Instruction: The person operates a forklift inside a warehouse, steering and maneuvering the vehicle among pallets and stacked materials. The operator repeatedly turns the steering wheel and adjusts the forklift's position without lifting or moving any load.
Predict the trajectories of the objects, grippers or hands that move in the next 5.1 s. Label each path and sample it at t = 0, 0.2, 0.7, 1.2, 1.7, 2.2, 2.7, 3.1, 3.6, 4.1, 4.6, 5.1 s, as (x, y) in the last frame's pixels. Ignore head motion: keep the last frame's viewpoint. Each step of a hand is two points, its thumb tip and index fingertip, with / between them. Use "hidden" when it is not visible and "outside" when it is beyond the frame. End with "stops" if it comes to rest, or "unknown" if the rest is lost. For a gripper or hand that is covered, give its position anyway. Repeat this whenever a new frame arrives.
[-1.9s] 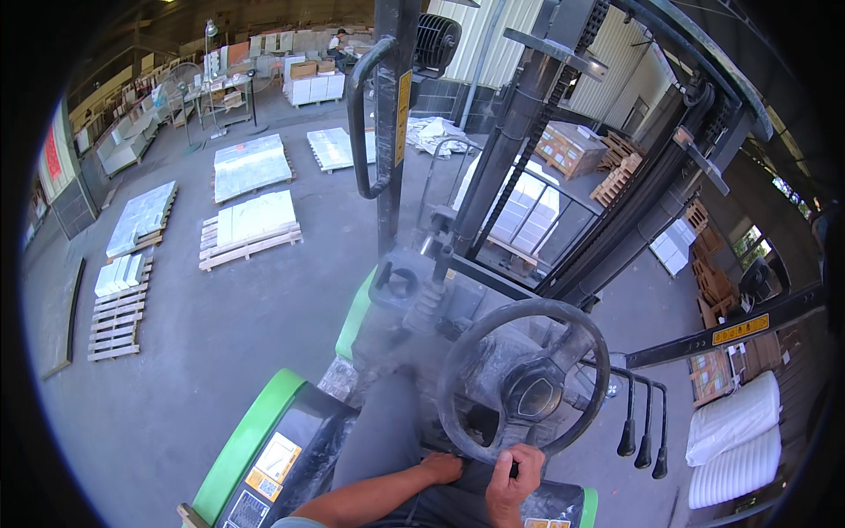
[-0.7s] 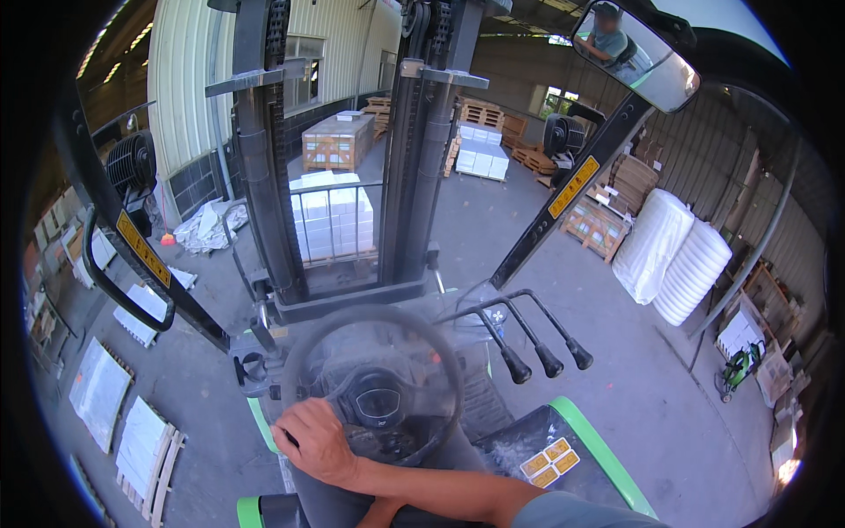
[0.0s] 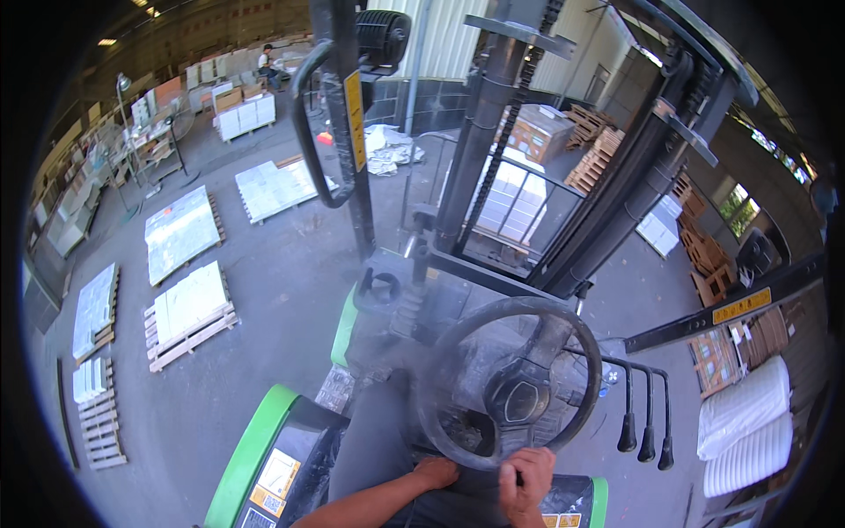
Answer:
black steering wheel with knob: (511, 385) (530, 336) (495, 385) (520, 439) (552, 441) (551, 419) (551, 418) (568, 409) (561, 402) (558, 410) (562, 413) (559, 407)
black hydraulic control lever: (647, 446) (647, 446) (647, 446) (647, 446) (647, 446) (647, 446) (685, 473) (688, 460) (690, 446) (692, 449) (691, 452) (686, 456)
black hydraulic control lever: (665, 455) (665, 455) (665, 455) (665, 455) (665, 455) (665, 455) (665, 455) (665, 455) (665, 455) (665, 455) (665, 455) (703, 465)
left hand: (460, 468)/(454, 462) (470, 417)/(466, 415) (465, 473)/(459, 462) (472, 520)/(464, 511) (489, 520)/(483, 512) (495, 500)/(487, 491) (502, 461)/(502, 456) (486, 338)/(494, 348) (475, 342)/(473, 360) stops
right hand: (511, 460)/(514, 462) (573, 351)/(569, 355) (601, 339)/(598, 344) (650, 440)/(645, 444) (666, 438)/(662, 439) (668, 406)/(664, 403) (671, 456)/(678, 450) (679, 432)/(683, 429) (689, 401)/(691, 401) (697, 399)/(698, 398) (693, 406)/(694, 406) (685, 451)/(692, 445)

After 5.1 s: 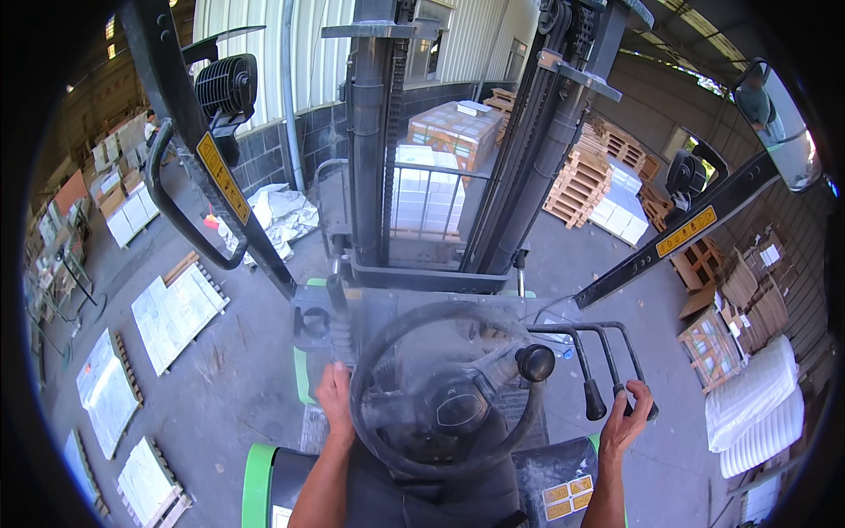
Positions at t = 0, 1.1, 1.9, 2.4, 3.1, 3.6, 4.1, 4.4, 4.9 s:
black steering wheel with knob: (449, 393) (443, 399) (489, 390) (504, 381) (519, 372) (513, 366) (518, 356) (518, 382) (520, 440)
black hydraulic control lever: (648, 404) (646, 400) (651, 329) hidden hidden hidden hidden hidden hidden
left hand: (336, 365)/(345, 379) (324, 369)/(338, 383) (376, 364)/(381, 378) (398, 373)/(398, 383) (424, 354)/(422, 367) (417, 351)/(416, 364) (427, 344)/(425, 356) (425, 370)/(423, 381) (417, 425)/(416, 435)
right hand: (620, 395)/(625, 388) (636, 330)/(637, 331) (654, 323)/(657, 326) unknown

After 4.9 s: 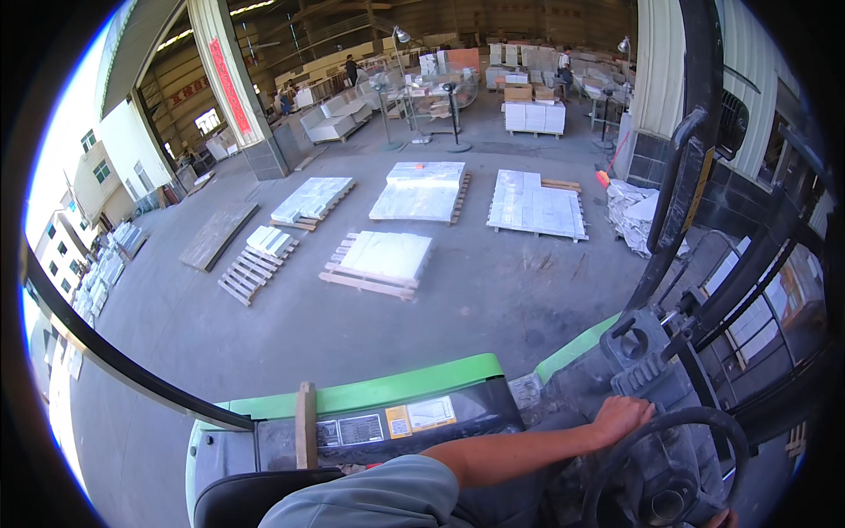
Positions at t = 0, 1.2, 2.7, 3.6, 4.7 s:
black steering wheel with knob: (664, 492) (522, 487) (536, 491) (535, 483) (486, 483)
black hydraulic control lever: (708, 520) (708, 520) outside outside outside
left hand: (652, 407)/(638, 414) (512, 396)/(511, 394) (511, 401)/(506, 395) (530, 365)/(526, 365) (491, 389)/(481, 394)
right hand: (728, 506)/(730, 511) outside outside outside (588, 515)/(594, 517)

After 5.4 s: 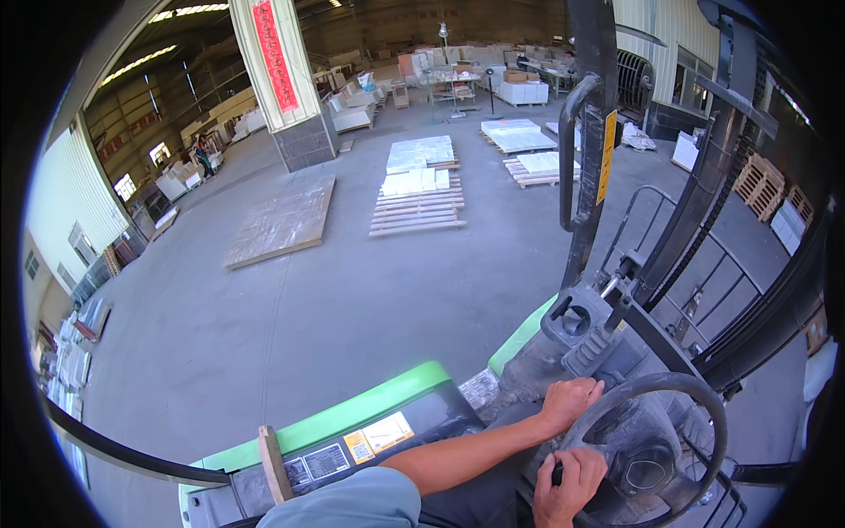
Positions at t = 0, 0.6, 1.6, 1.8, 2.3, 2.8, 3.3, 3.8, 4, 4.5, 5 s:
black steering wheel with knob: (642, 462) outside outside outside outside outside outside outside outside outside outside
left hand: (602, 386)/(587, 395) (545, 436)/(532, 443) (466, 455)/(484, 465) (447, 477)/(464, 490) outside outside (467, 514)/(467, 509) (472, 510)/(480, 504) (470, 518)/(480, 513) (472, 502)/(477, 495) (475, 507)/(486, 497)
right hand: (553, 459)/(562, 456) outside outside outside outside outside (469, 454)/(474, 458) outside (437, 523)/outside outside (596, 470)/(601, 481)

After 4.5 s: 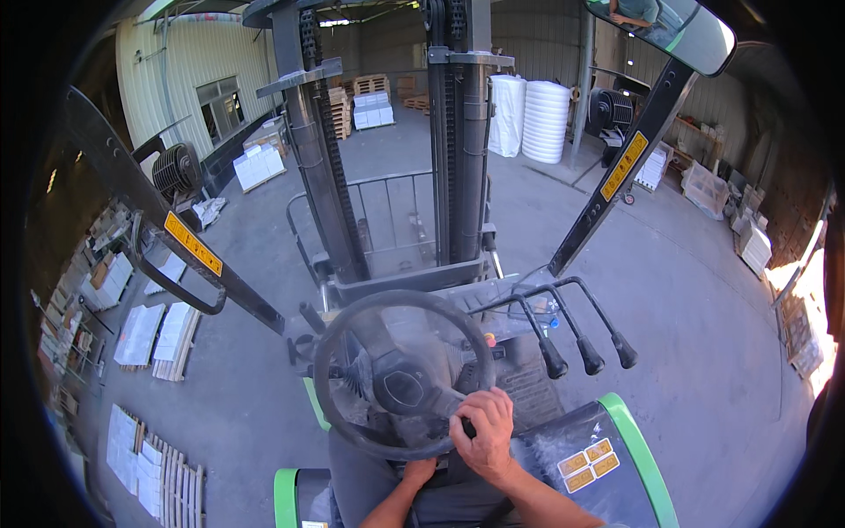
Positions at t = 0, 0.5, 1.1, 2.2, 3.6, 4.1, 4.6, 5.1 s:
black steering wheel with knob: (403, 379) (403, 383) (397, 380) (401, 398) stops
black hydraulic control lever: (553, 359) (553, 359) (553, 359) (553, 393) (533, 375) (533, 375) (533, 375) hidden
left hand: (436, 451)/(433, 448) (445, 451)/(440, 442) (446, 449)/(446, 442) (457, 458)/(452, 457) (299, 516)/(287, 517) (298, 527)/outside (302, 526)/outside outside
right hand: (456, 416)/(461, 412) (364, 310)/(370, 307) (459, 415)/(462, 411) (528, 402)/(529, 393) (396, 491)/(395, 485) (378, 494)/(378, 489) (304, 454)/(307, 450) (299, 394)/(300, 389)

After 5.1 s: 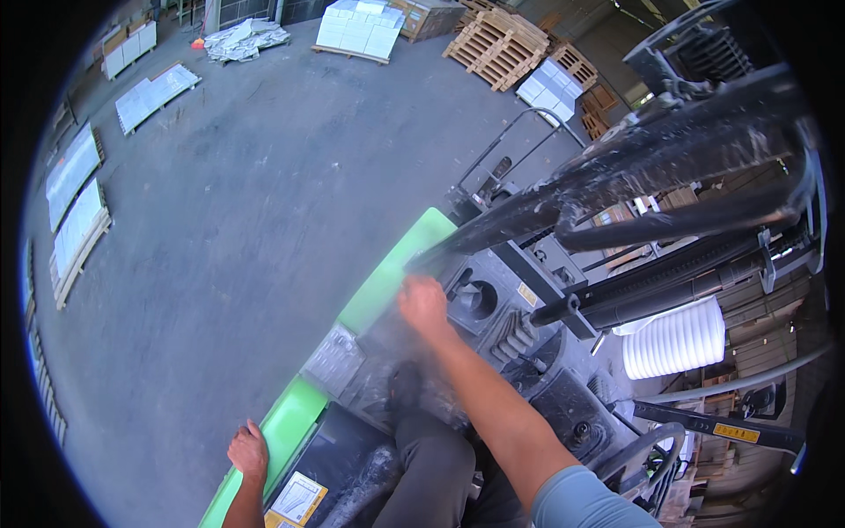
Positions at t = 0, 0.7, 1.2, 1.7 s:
left hand: (248, 423)/(248, 438) (251, 452)/(254, 464) (274, 459)/(274, 471) (303, 462)/(301, 475)
right hand: (403, 292)/(408, 285) (420, 301)/(423, 298) (436, 309)/(439, 304) (471, 321)/(467, 308)

